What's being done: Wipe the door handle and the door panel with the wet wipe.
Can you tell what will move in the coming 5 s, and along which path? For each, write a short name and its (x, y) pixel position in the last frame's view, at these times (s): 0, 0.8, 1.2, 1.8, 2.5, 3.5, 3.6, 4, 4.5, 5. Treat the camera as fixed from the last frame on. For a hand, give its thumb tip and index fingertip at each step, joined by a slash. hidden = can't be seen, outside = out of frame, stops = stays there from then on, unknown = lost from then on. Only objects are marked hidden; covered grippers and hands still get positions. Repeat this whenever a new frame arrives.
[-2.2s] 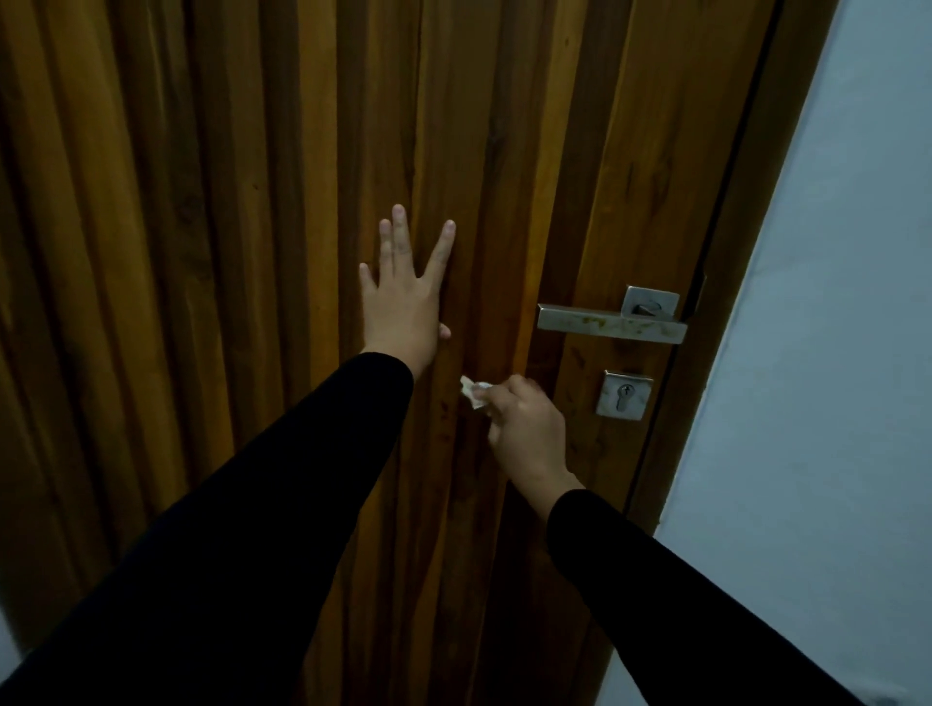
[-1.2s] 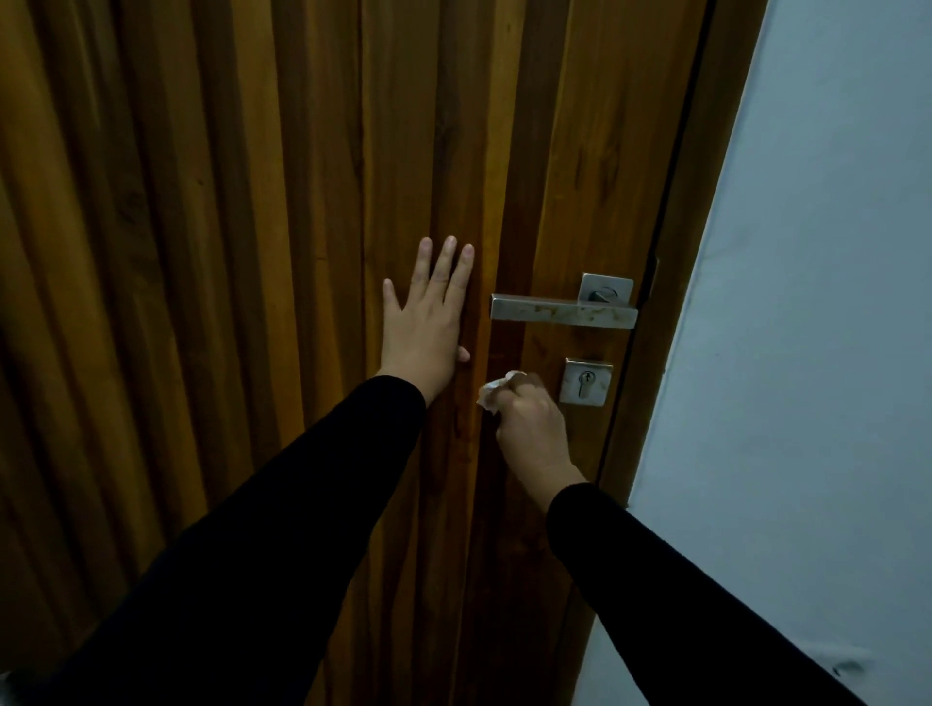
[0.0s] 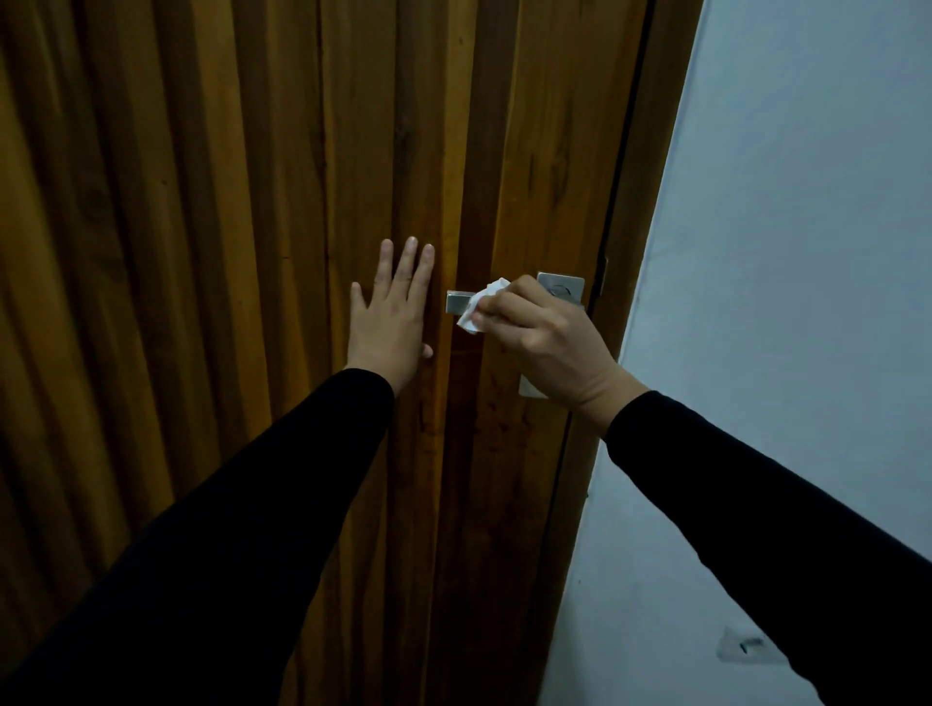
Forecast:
crumpled white wet wipe: (481, 304) (569, 312) (609, 296) (589, 359) (568, 330) (486, 340) (474, 369) (487, 379) (501, 370) (511, 390)
right hand: (492, 322)/(480, 310) (575, 319)/(569, 321) (630, 307)/(616, 289) (603, 344)/(586, 315) (574, 330)/(575, 312) (499, 361)/(490, 346) (486, 380)/(482, 376) (507, 394)/(494, 383) (519, 383)/(507, 377) (522, 404)/(516, 394)

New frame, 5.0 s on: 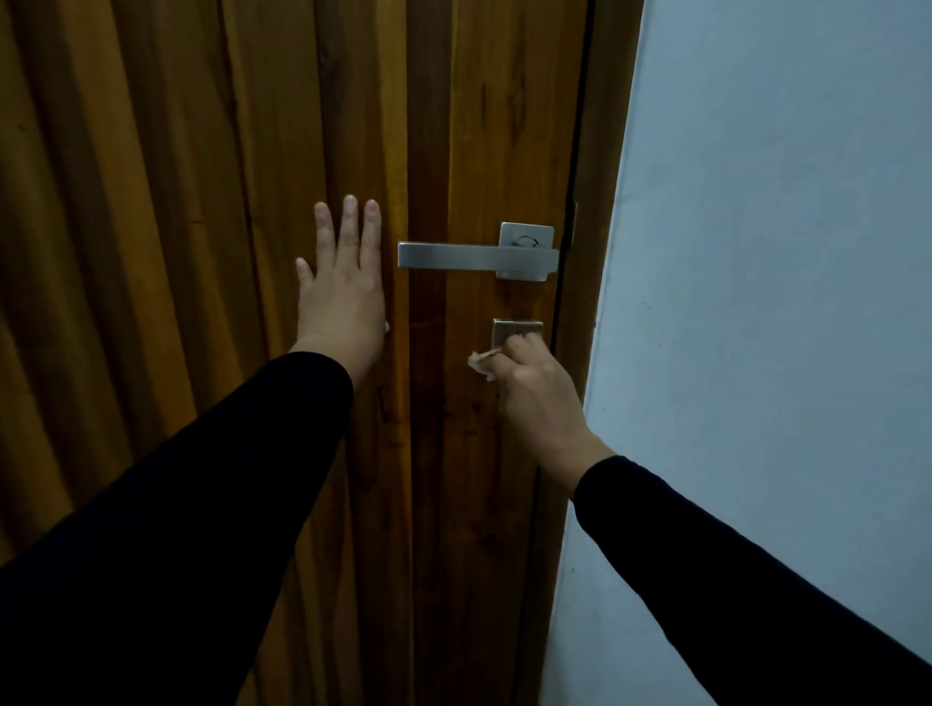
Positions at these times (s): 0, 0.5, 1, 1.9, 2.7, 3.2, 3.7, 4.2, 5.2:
crumpled white wet wipe: (482, 362) (505, 323) (523, 329) (509, 387) (555, 337) (551, 336) (546, 373) (522, 390) (496, 411)
left hand: (378, 320)/(365, 200) (378, 322)/(367, 200) (379, 322)/(368, 202) (380, 322)/(368, 203) (380, 321)/(367, 204) (382, 322)/(367, 204) (381, 322)/(366, 204) (358, 338)/(365, 228) (316, 346)/(357, 257)
right hand: (496, 376)/(488, 367) (525, 352)/(508, 335) (541, 349)/(528, 334) (531, 393)/(507, 385) (562, 322)/(566, 311) (565, 320)/(556, 312) (546, 386)/(540, 374) (545, 418)/(530, 401) (512, 416)/(500, 409)

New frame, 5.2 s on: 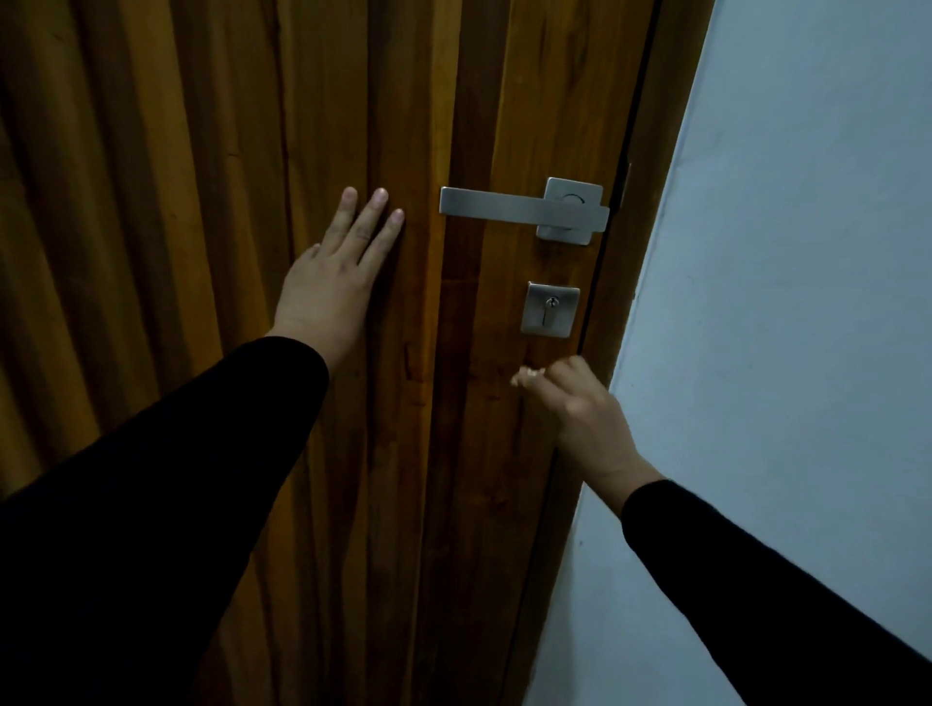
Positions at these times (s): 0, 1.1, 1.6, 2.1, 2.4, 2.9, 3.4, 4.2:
crumpled white wet wipe: (523, 377) (478, 369) (461, 357) (449, 422) (443, 305) (437, 410) (416, 388) (405, 392)
left hand: (346, 295)/(395, 204) (343, 298)/(392, 206) (344, 298)/(393, 205) (342, 297)/(392, 208) (348, 299)/(392, 205) (339, 293)/(391, 209) (339, 295)/(392, 209) (330, 311)/(375, 214)
right hand: (539, 383)/(526, 376) (492, 379)/(482, 365) (474, 363)/(467, 354) (458, 422)/(454, 421) (459, 322)/(451, 305) (443, 409)/(446, 418) (441, 390)/(430, 386) (411, 390)/(415, 393)

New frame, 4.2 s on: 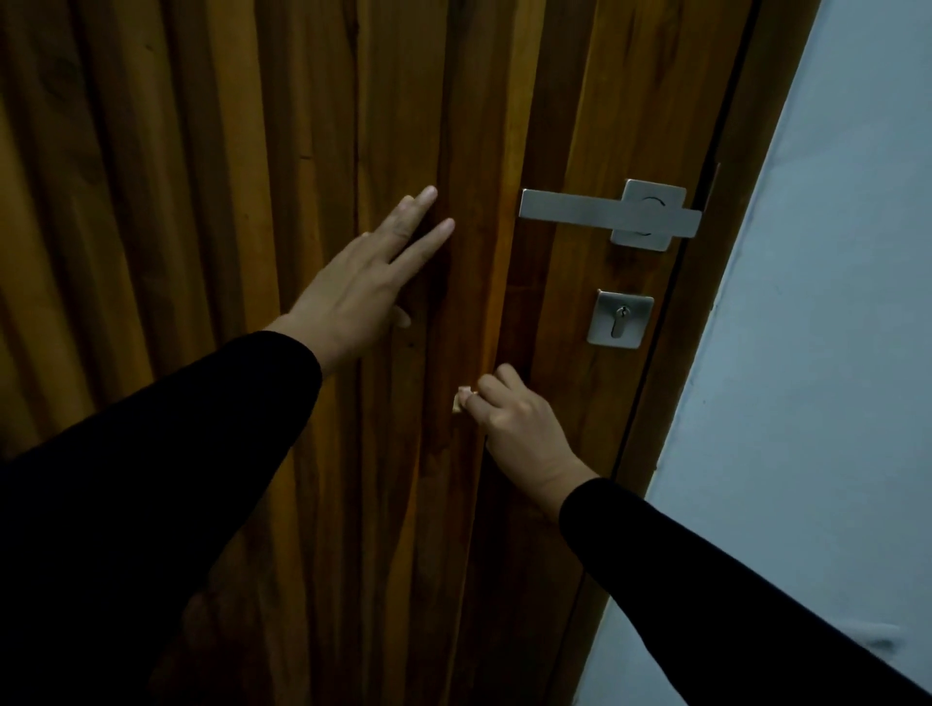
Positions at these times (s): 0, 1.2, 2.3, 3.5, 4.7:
crumpled white wet wipe: (462, 399) (455, 409) (432, 352) (427, 465) (391, 401)
left hand: (391, 314)/(442, 216) (380, 338)/(379, 221) stops
right hand: (468, 397)/(472, 400) (464, 416)/(463, 411) (444, 348)/(445, 354) (436, 475)/(436, 472) (400, 400)/(406, 407)

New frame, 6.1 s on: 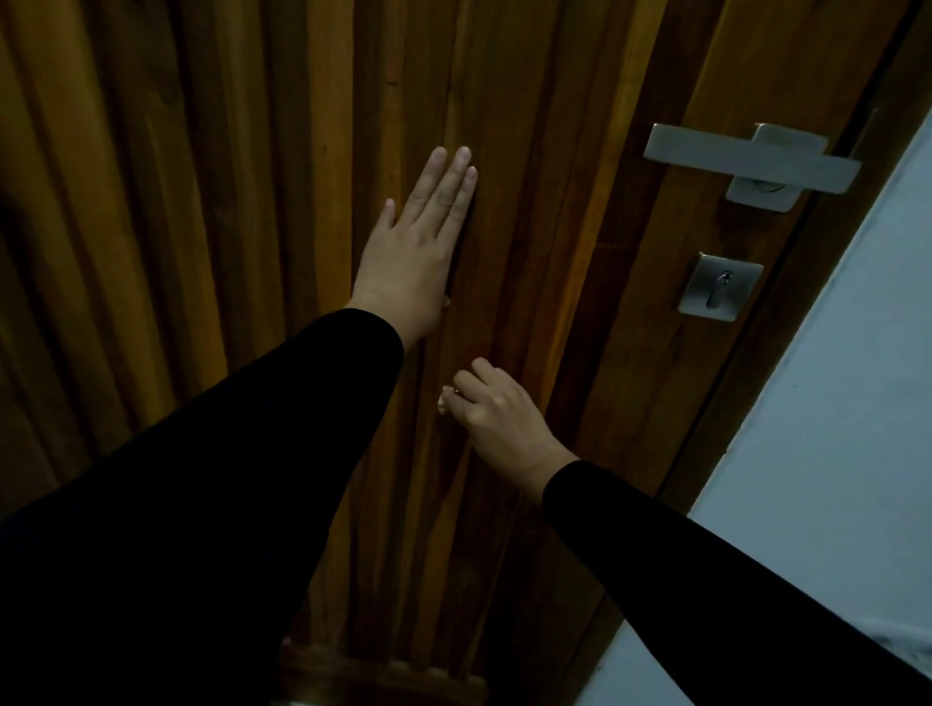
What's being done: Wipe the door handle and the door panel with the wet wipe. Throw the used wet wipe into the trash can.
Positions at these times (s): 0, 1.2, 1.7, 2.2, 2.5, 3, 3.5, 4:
crumpled white wet wipe: (444, 400) hidden (561, 447) (626, 466) (631, 471) (643, 480) (501, 510) (213, 584)
left hand: (446, 291)/(465, 164) (443, 292)/(464, 164) (443, 296)/(466, 165) (444, 300)/(466, 168) (447, 300)/(472, 167) (580, 467)/(565, 415) (500, 478)/(498, 463) (151, 561)/(149, 561)
right hand: (453, 397)/(455, 400) (525, 461)/(525, 459) (578, 479)/(576, 475) (641, 481)/(648, 490) (684, 504)/(688, 505) (659, 467)/(648, 463) (527, 490)/(530, 492) (288, 551)/(276, 571)

